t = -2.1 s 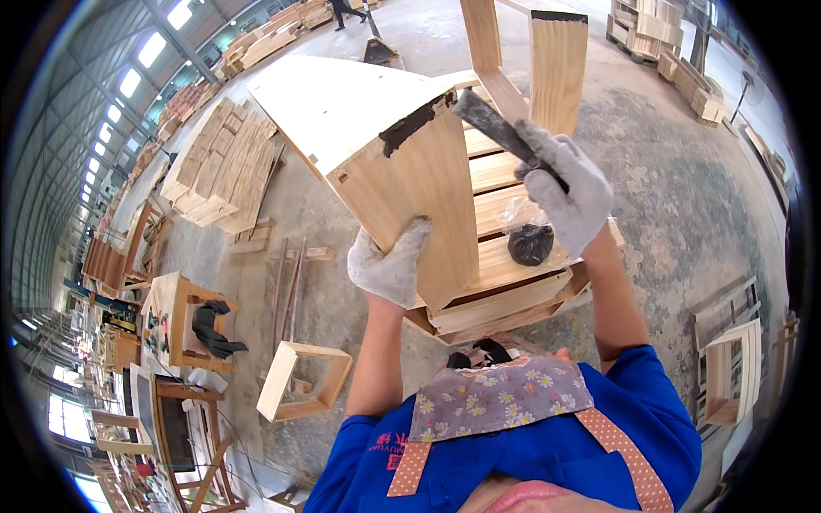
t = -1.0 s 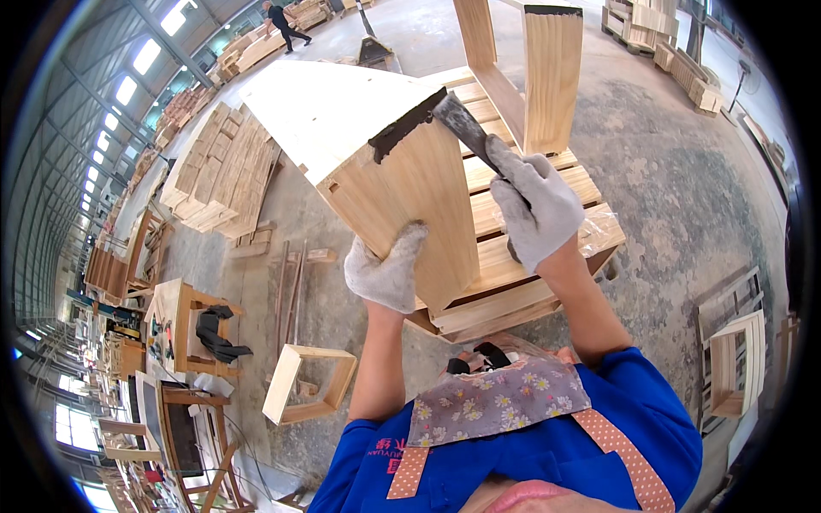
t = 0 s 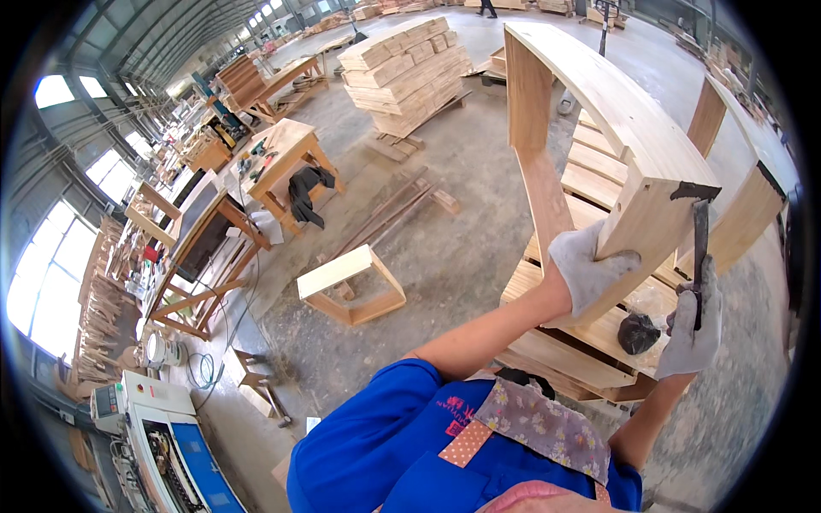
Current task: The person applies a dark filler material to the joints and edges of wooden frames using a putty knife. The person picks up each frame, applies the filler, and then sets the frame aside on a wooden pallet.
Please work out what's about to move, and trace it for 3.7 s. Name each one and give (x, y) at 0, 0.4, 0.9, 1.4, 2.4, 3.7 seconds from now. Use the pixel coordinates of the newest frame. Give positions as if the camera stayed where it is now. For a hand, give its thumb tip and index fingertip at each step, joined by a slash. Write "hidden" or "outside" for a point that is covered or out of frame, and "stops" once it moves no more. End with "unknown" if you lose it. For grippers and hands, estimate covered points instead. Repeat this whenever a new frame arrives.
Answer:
putty knife: (700, 256) (665, 256) (647, 211) (683, 230) (679, 254) (642, 226)
left hand: (631, 259)/(626, 238) (614, 252)/(610, 233) (615, 246)/(607, 227) (627, 253)/(623, 236) (626, 252)/(623, 236) (614, 251)/(614, 233)
right hand: (693, 299)/(710, 264) (666, 288)/(662, 274) (643, 245)/(649, 240) (700, 260)/(698, 251) (688, 278)/(675, 286) (642, 260)/(634, 267)

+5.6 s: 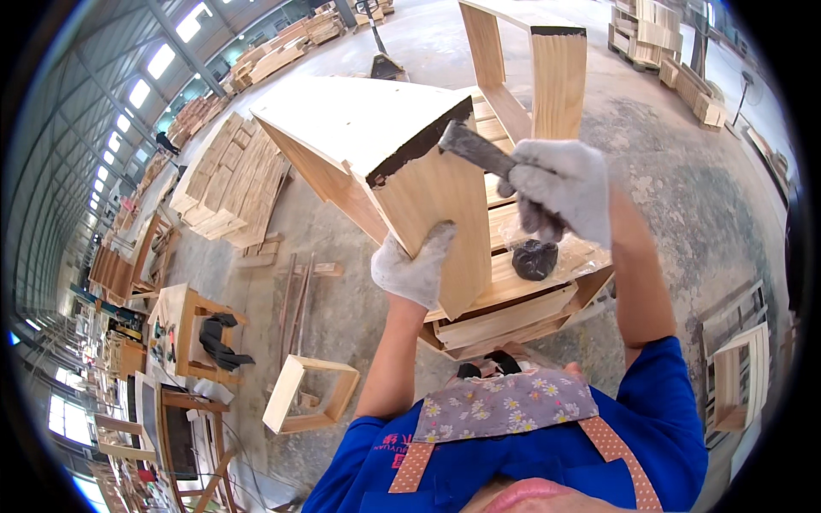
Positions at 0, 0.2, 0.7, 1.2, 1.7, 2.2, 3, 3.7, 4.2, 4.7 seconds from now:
rectangular wooden frame: (391, 180) (392, 178) (393, 178) (392, 176) (391, 178) (390, 177) (390, 178) (402, 173) (413, 169) (429, 144)
putty knife: (494, 159) (483, 174) (481, 167) (469, 176) (451, 197) (450, 169) (481, 156) (573, 126) (574, 222) (567, 235)
left hand: (444, 224)/(431, 213) (443, 225)/(428, 212) (445, 223)/(431, 213) (445, 223)/(429, 212) (439, 227)/(425, 215) (446, 225)/(430, 213) (440, 226)/(428, 215) (451, 232)/(438, 217) (475, 276)/(466, 264) (474, 242)/(464, 226)
right hand: (515, 167)/(516, 189) (499, 185)/(495, 206) (495, 182)/(491, 205) (481, 189)/(477, 210) (465, 219)/(464, 235) (472, 172)/(481, 176) (523, 158)/(530, 167) (574, 123)/(578, 145) (578, 219)/(568, 231) (570, 232)/(559, 247)

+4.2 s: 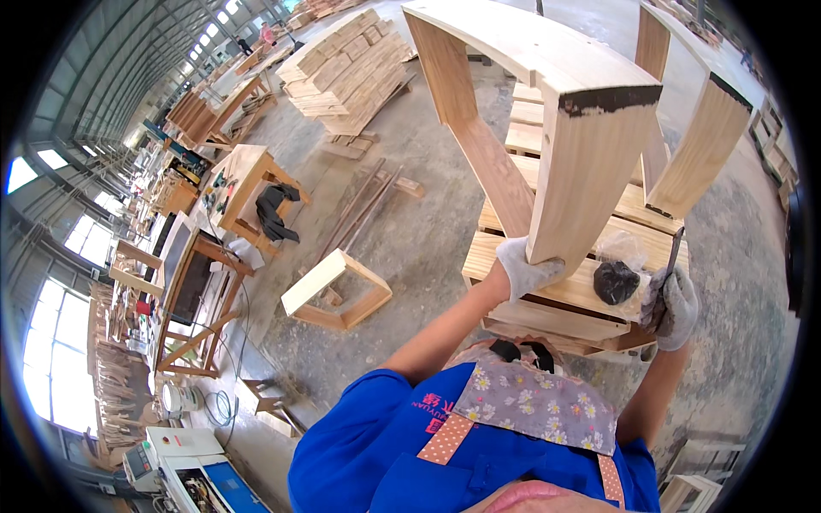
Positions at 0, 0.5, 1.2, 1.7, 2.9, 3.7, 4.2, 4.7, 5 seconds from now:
rectangular wooden frame: (552, 135) (582, 120) (541, 105) (535, 98) (535, 96) (551, 151) (527, 107) (536, 129) (533, 130)
putty knife: (668, 272) (657, 279) (628, 263) (574, 243) (583, 258) (572, 243) (613, 243) (591, 255) (571, 241)
left hand: (560, 267)/(557, 250) (580, 235)/(577, 215) (537, 120)/(544, 111) (497, 60)/(505, 51) (563, 119)/(557, 101) (547, 131)/(546, 113) (559, 138)/(557, 122) (513, 117)/(513, 95) (509, 115)/(511, 94)
right hand: (673, 271)/(659, 276) (661, 279)/(644, 285) (632, 267)/(612, 275) (579, 254)/(565, 260) (591, 264)/(588, 271) (589, 255)/(593, 251) (621, 248)/(623, 259) (596, 262)/(579, 271) (574, 251)/(563, 262)

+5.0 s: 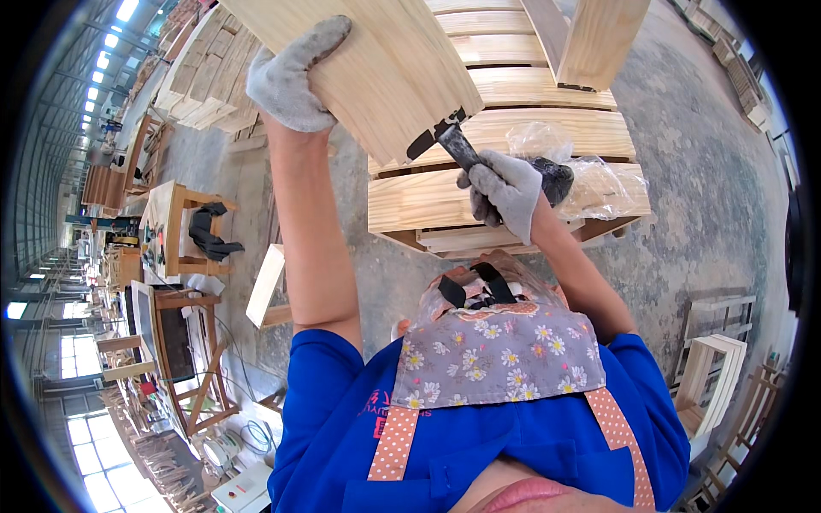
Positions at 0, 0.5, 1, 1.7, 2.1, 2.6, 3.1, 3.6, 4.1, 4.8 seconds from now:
rectangular wooden frame: (366, 54) (370, 57) (373, 56) (367, 52) (371, 58) (348, 46) (350, 44) (339, 35) (335, 34) (324, 25)
putty knife: (467, 156) (473, 179) (456, 153) (443, 160) (500, 127) (480, 144) (489, 140) (485, 143) (489, 123) (472, 118)
left hand: (328, 53)/(322, 30) (340, 56)/(327, 29) (337, 40)/(336, 21) (330, 40)/(332, 22) (354, 59)/(350, 34) (325, 45)/(322, 32) (326, 47)/(324, 34) (335, 46)/(328, 29) (325, 49)/(324, 32) (317, 41)/(315, 24)
right hand: (474, 167)/(467, 183) (480, 185)/(475, 201) (468, 169)/(464, 187) (466, 165)/(473, 178) (522, 131)/(526, 144) (490, 154)/(488, 173) (495, 149)/(489, 172) (490, 149)/(487, 171) (511, 125)/(516, 136) (494, 125)/(499, 139)

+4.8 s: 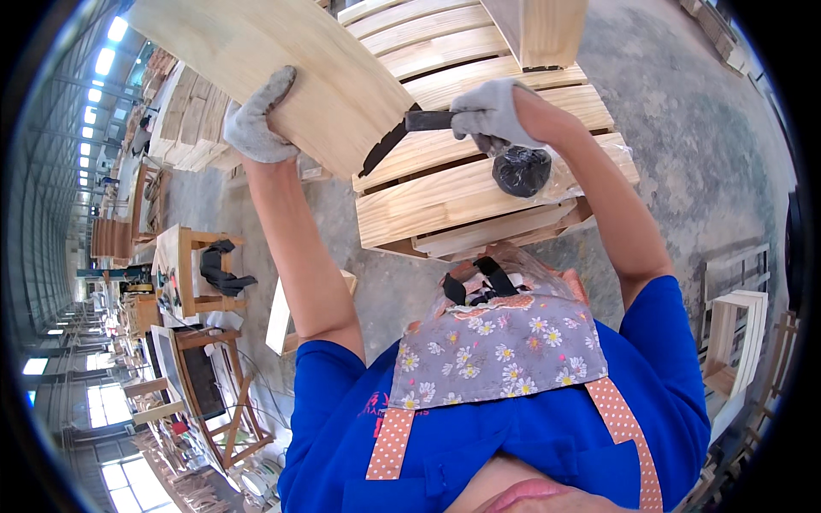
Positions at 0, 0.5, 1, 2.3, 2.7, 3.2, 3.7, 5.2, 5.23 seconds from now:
rectangular wooden frame: (285, 62) (293, 57) (286, 60) (251, 64) (268, 102) (283, 146) (289, 162) (267, 157) (269, 153)
putty knife: (439, 121) (464, 100) (449, 111) (473, 118) (466, 78) (431, 92) (545, 136) outside outside
left hand: (280, 78)/(277, 61) (292, 77)/(290, 63) (288, 78)/(289, 61) (309, 106)/(297, 87) (367, 168)/(356, 149) (360, 228)/(367, 227) (365, 250)/(360, 237) (320, 238)/(310, 206) (322, 236)/(313, 204)
right hand: (461, 123)/(469, 135) (483, 104)/(494, 116) (470, 113)/(479, 132) (480, 119)/(482, 141) (462, 63)/(458, 95) (435, 85)/(428, 120) (552, 178)/(543, 141) outside outside

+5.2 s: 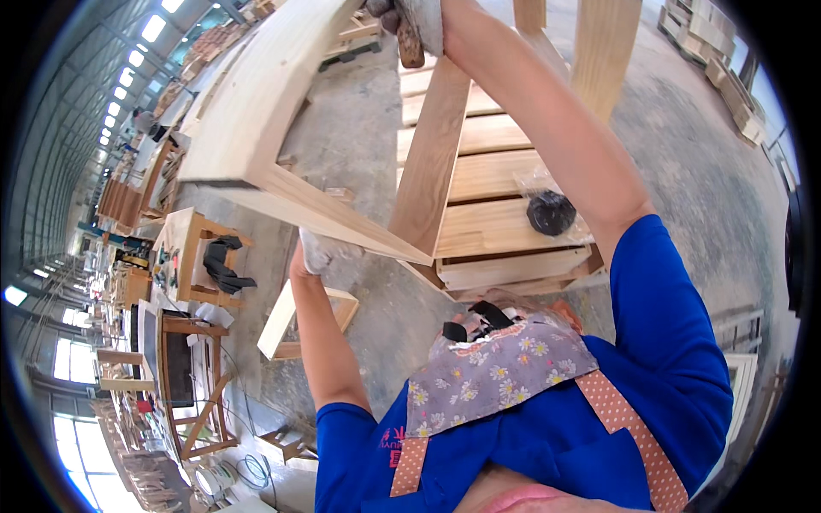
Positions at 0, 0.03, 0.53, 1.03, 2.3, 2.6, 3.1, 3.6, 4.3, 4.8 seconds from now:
rectangular wooden frame: (327, 160) (329, 157) (355, 150) (318, 178) (331, 201) stops
putty knife: (408, 28) (413, 29) (516, 71) (610, 209) (557, 250) (562, 255) (554, 211) (554, 205) (565, 207) (565, 249)
plastic bag of dark filler: (550, 212) (550, 212) (550, 212) (550, 212) (538, 218) (539, 219) (526, 212) (529, 211) stops
left hand: (350, 246)/(345, 216) (352, 245)/(348, 214) (350, 238)/(351, 193) (326, 252)/(327, 240) (530, 225)/(545, 204) (529, 224)/(548, 199) (506, 236)/(500, 192) (521, 229)/(523, 202) (529, 224)/(532, 204) (528, 221)/(531, 201)
right hand: outside outside outside/(436, 27) (592, 165)/(577, 166) (555, 242)/(541, 250) (560, 244)/(546, 244) (539, 235)/(551, 207) (532, 229)/(537, 213) (539, 218)/(540, 213) (571, 236)/(554, 246)

